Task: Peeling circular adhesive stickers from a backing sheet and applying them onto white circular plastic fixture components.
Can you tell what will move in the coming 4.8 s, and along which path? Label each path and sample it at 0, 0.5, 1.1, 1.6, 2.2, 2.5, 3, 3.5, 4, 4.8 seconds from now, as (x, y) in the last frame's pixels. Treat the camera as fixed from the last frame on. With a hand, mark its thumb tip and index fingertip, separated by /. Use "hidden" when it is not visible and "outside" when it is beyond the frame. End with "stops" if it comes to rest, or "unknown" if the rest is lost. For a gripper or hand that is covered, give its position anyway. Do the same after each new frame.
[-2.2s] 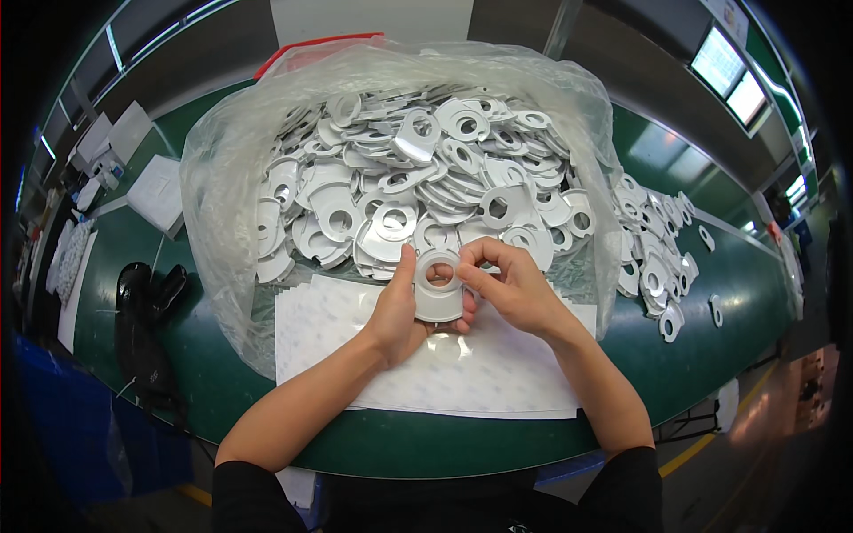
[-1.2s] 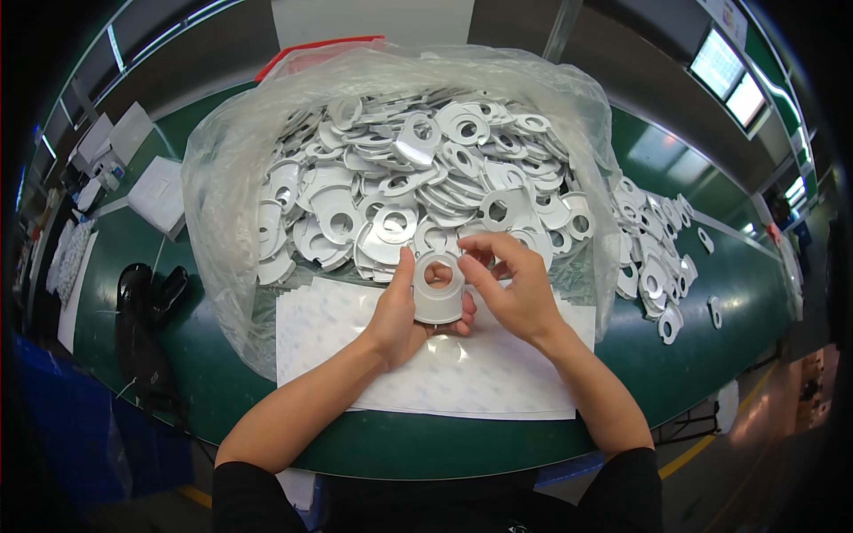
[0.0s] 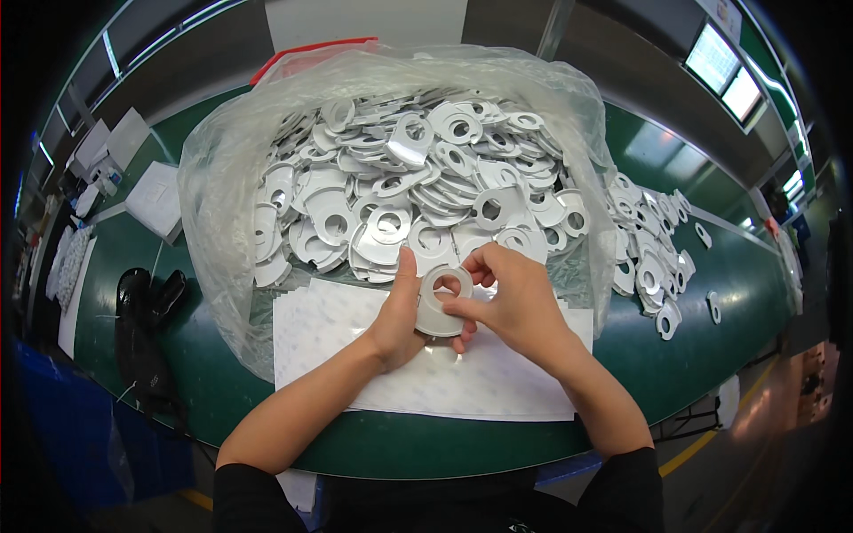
white plastic fixture plate with round hole: (386, 231) (386, 231) (393, 229) (390, 227) (431, 277) (433, 278) (438, 286) stops
glossy white sticker backing sheet: (444, 360) (444, 360) (444, 360) (440, 340) (447, 340) stops
circular adhesive sticker: hidden hidden hidden hidden hidden hidden (454, 302) (437, 269) stops
left hand: (396, 244)/(465, 293) (407, 244)/(470, 284) (403, 248)/(389, 226) (380, 251)/(368, 206) (395, 248)/(442, 258) (397, 250)/(444, 259) (394, 252)/(449, 266) (399, 250)/(457, 272) (400, 251)/(458, 274) (391, 248)/(457, 276)
right hand: (450, 298)/(476, 279) (480, 261)/(482, 261) (635, 211)/(637, 207) (443, 379)/(446, 361) (450, 382)/(453, 354) (447, 384)/(454, 366) (473, 312)/(476, 311) (459, 266)/(460, 276) (456, 266)/(460, 275) (459, 273)/(470, 266)

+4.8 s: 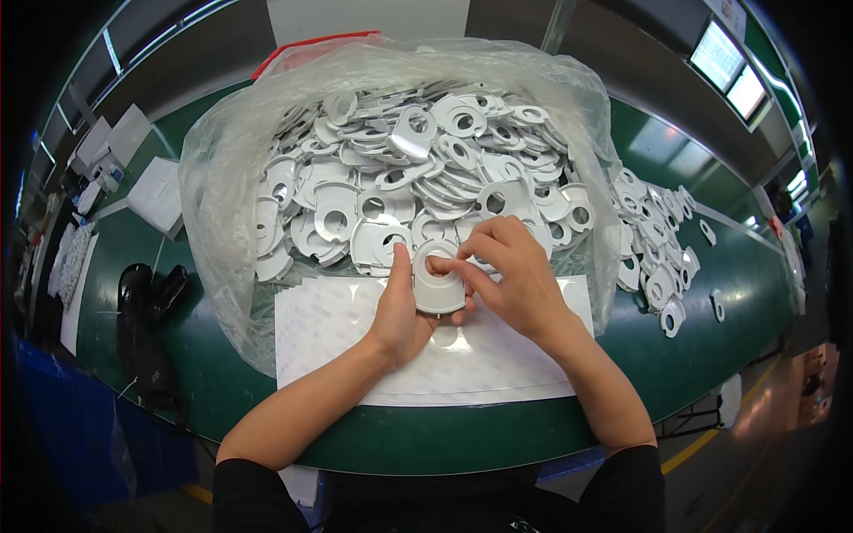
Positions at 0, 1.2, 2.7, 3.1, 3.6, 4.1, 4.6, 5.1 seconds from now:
white plastic fixture plate with round hole: (439, 281) (455, 300) hidden hidden hidden hidden hidden hidden
white plastic fixture plate with round hole: (378, 247) (378, 247) (396, 247) (394, 221) (428, 271) (430, 267) (435, 273) (435, 274)
glossy white sticker backing sheet: (450, 336) (450, 336) (450, 336) (450, 340) (476, 345) stops
circular adhesive sticker: (439, 264) (460, 280) hidden hidden hidden hidden hidden hidden
left hand: (395, 242)/(461, 270) (415, 252)/(480, 296) (389, 266)/(400, 222) (395, 244)/(390, 179) (391, 235)/(443, 241) (391, 235)/(444, 248) (397, 237)/(456, 259) (397, 237)/(457, 259)
right hand: (463, 267)/(474, 260) (456, 280)/(493, 276) (658, 198)/(665, 198) (459, 315)/(470, 296) (470, 324)/(471, 302) (473, 333)/(479, 317) (461, 253)/(463, 259) (457, 256)/(459, 262)

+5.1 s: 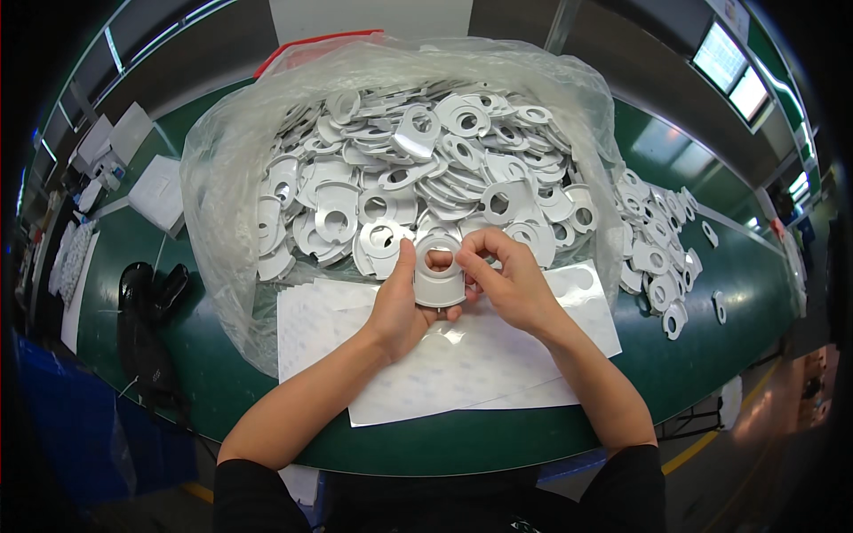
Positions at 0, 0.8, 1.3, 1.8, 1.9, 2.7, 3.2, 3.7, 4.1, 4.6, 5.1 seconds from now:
white plastic fixture plate with round hole: (439, 274) (438, 275) (437, 278) (447, 286) (450, 289) (456, 298) (455, 300) (689, 202) hidden hidden hidden
white plastic fixture plate with round hole: (442, 242) (442, 242) (442, 242) (442, 242) (442, 242) (442, 242) (442, 242) (442, 242) (434, 245) (433, 250) (461, 277)
circular adhesive sticker: (439, 257) (438, 258) (434, 258) (446, 269) (449, 272) (460, 281) (462, 284) hidden hidden hidden hidden
left hand: (400, 237)/(461, 260) (398, 236)/(458, 263) (435, 263)/(454, 264) (448, 277)/(458, 270) (450, 272)/(461, 275) (403, 240)/(467, 286) (413, 232)/(479, 277) (434, 252)/(429, 226) (433, 271)/(426, 238) (430, 253)/(420, 232) (420, 229)/(451, 264)
right hand: (460, 257)/(463, 262) (458, 259)/(461, 264) (462, 259)/(468, 246) (469, 263)/(465, 263) (469, 263)/(471, 267) (467, 295)/(499, 284) (487, 271)/(500, 278) (685, 206)/(691, 218) (480, 345)/(473, 326) (446, 390)/(446, 379) (445, 388)/(445, 360)

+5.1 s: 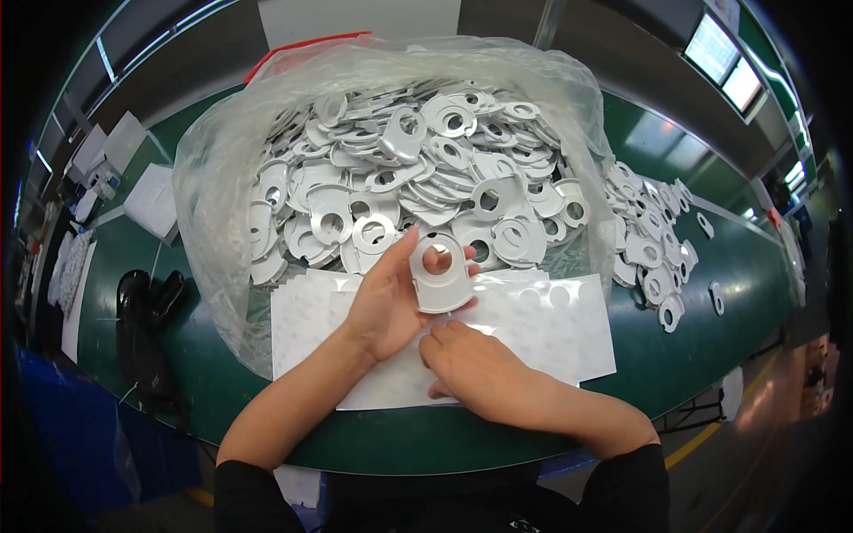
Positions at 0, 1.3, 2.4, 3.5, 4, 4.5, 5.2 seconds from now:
white plastic fixture plate with round hole: (440, 276) (435, 283) (436, 285) (440, 290) (448, 299) (447, 300) (474, 266)
circular adhesive sticker: hidden (438, 269) (438, 269) (441, 274) (451, 283) (451, 283) (483, 250)
left hand: (408, 229)/(439, 263) (403, 245)/(463, 271) (401, 245)/(462, 272) (401, 245)/(467, 273) (407, 249)/(478, 286) (400, 241)/(467, 290) (421, 243)/(475, 277)
right hand: (439, 386)/(438, 359) (460, 263)/(462, 269) (454, 264)/(459, 268) (464, 263)/(460, 257) (450, 270)/(476, 277) (468, 290)/(483, 273) (516, 232)/(519, 235)

